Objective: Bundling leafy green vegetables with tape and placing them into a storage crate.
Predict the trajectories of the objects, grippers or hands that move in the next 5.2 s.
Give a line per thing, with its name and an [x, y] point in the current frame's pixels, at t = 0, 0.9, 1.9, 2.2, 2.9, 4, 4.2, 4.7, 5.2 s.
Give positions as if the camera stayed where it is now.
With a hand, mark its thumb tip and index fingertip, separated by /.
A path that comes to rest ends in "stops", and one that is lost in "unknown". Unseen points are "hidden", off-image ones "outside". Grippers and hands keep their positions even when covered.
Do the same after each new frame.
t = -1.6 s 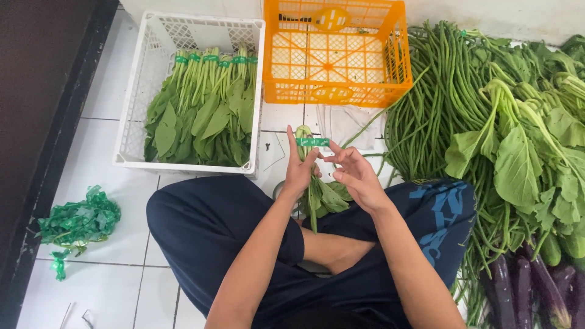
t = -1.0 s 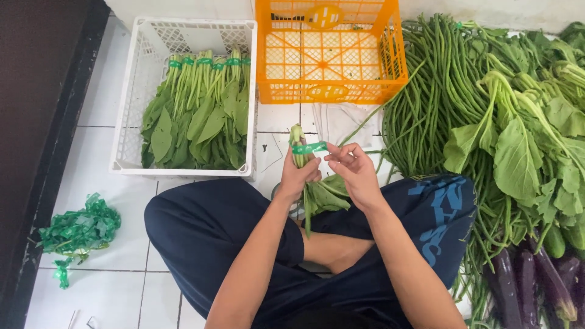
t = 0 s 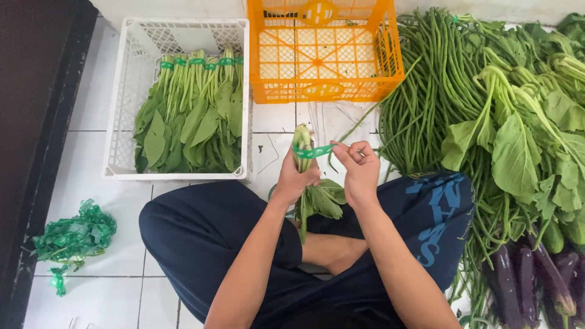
leafy green bunch with green tape: [311, 181] [307, 178] [304, 185] [305, 188] [305, 188] [305, 186] [302, 183] [307, 193] [305, 192]
left hand: [322, 171]/[311, 132] [277, 138]/[306, 162] [269, 148]/[294, 120] [276, 150]/[301, 124] [280, 148]/[304, 124] [274, 144]/[296, 122] [271, 142]/[286, 120] [281, 149]/[307, 127] [276, 145]/[298, 123]
right hand: [335, 147]/[352, 155] [334, 150]/[351, 158] [328, 153]/[337, 147] [300, 171]/[303, 158] [304, 166]/[308, 161] [315, 159]/[325, 155] [314, 161]/[326, 158] [306, 157]/[319, 150] [314, 148]/[314, 145]

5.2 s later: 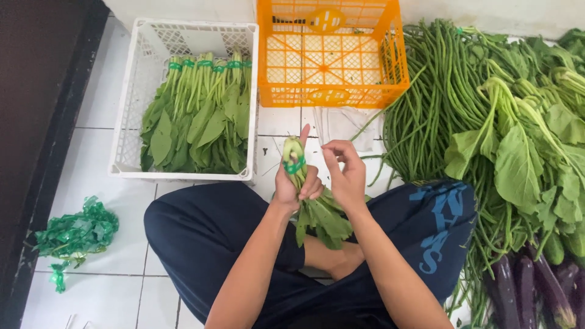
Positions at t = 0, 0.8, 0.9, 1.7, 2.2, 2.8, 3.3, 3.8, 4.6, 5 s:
leafy green bunch with green tape: [311, 196] [304, 159] [291, 143] [127, 100] [143, 114] [138, 120] [150, 122] [108, 115] [138, 121] [146, 124]
left hand: [283, 149]/[305, 127] [183, 80]/[183, 76] [169, 88]/[155, 80] [177, 82]/[159, 94] [206, 96]/[172, 94] [220, 105]/[178, 94] [217, 100]/[174, 93] [199, 105]/[167, 99] [161, 106]/[149, 106] [226, 110]/[221, 93]
right hand: [321, 153]/[321, 150] [292, 159]/[312, 131] [287, 145]/[293, 122] [105, 59]/[134, 68] [123, 81]/[151, 76] [120, 99]/[141, 79] [126, 135]/[146, 118] [158, 112]/[154, 97] [231, 129]/[243, 109] [238, 134]/[257, 116]

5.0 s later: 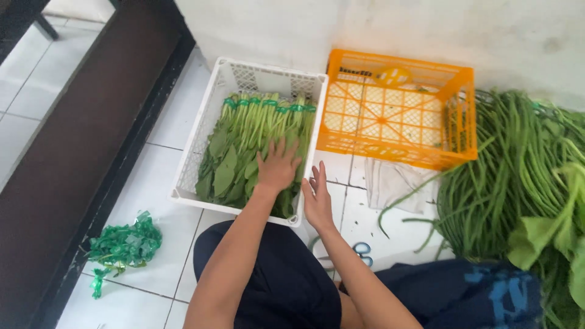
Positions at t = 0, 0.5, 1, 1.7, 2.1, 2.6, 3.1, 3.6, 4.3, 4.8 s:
large broad-leaf mustard plant: hidden [571, 234] [571, 234] [571, 234] [571, 234] [571, 234] [551, 235] outside [579, 244] [579, 244]
blue-handled scissors: [356, 255] [356, 255] [356, 255] [356, 255] [363, 265] [370, 248] stops
left hand: [296, 154]/[292, 137] [285, 118]/[281, 107] [297, 117]/[291, 102] [251, 155]/[226, 150] [347, 260]/[348, 251] [347, 263]/[343, 253] [333, 255]/[334, 245] [333, 255]/[337, 248] [331, 263]/[336, 251] [331, 264]/[334, 248]
right hand: [305, 180]/[323, 164] [416, 255]/[426, 235] [392, 242]/[397, 225] [382, 247]/[381, 238] [376, 279]/[370, 252] [382, 257]/[394, 241] [553, 181]/outside outside outside outside

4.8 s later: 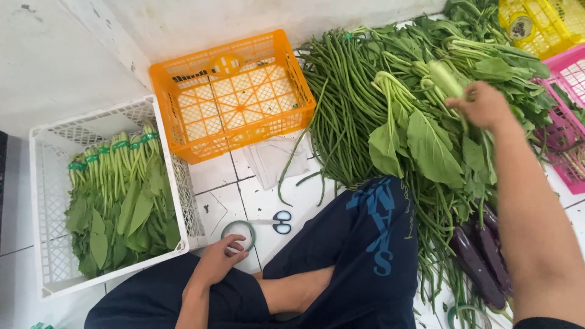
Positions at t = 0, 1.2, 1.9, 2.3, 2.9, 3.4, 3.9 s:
mustard greens with holed leaves: [471, 114] [273, 258] [273, 252] [273, 250] [273, 237] [256, 224] [242, 226]
large broad-leaf mustard plant: [411, 133] [406, 139] [478, 133] [475, 150] [471, 176] stops
long-stemmed leafy greens: [492, 60] [492, 60] [492, 60] [492, 60] [492, 60] [474, 48] [476, 59]
left hand: [244, 257]/[244, 241] [250, 204]/[255, 203] [253, 200]/[257, 196] [254, 199]/[259, 193] [254, 201]/[259, 196] [253, 212]/[258, 204] [248, 230]/[251, 221]
right hand: [449, 103]/[466, 100] [368, 107]/[393, 86] [482, 91]/[488, 76] unknown

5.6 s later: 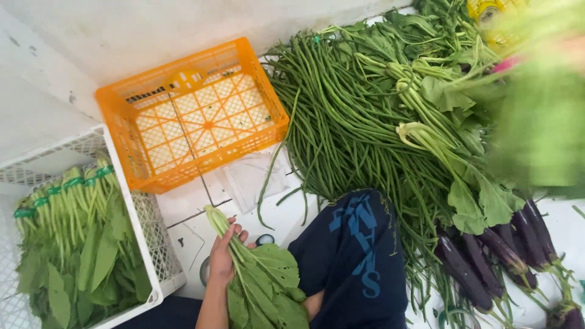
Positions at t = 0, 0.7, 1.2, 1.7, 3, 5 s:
mustard greens with holed leaves: [254, 274] [244, 251] [249, 260] [255, 269] [257, 277] [259, 278]
long-stemmed leafy greens: [539, 110] [438, 100] stops
right hand: [497, 68]/[507, 43] [428, 74]/[435, 71] [532, 8]/[535, 14] [547, 77]/[556, 70] [524, 60]/[543, 65] [564, 113]/[570, 88]

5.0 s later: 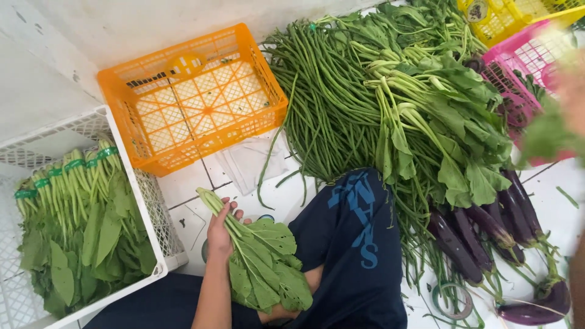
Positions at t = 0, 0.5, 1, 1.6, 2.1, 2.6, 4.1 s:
mustard greens with holed leaves: [256, 256] [257, 255] [257, 256] [255, 256] [257, 254] [257, 254] [219, 237]
loose handful of leafy greens: [553, 110] [470, 119] [470, 119] [467, 123] [498, 121] [532, 99] hidden
left hand: [226, 207]/[227, 199] [226, 208]/[227, 200] [226, 207]/[227, 199] [223, 209]/[223, 201] [224, 207]/[225, 199] [222, 206]/[222, 202] [185, 208]/[182, 199]
right hand: [539, 89]/[543, 64] [484, 122]/[491, 114] [540, 109]/[541, 106] [436, 101]/[460, 84] [502, 92]/[509, 91] [518, 70]/[515, 65] [328, 158]/[312, 136]

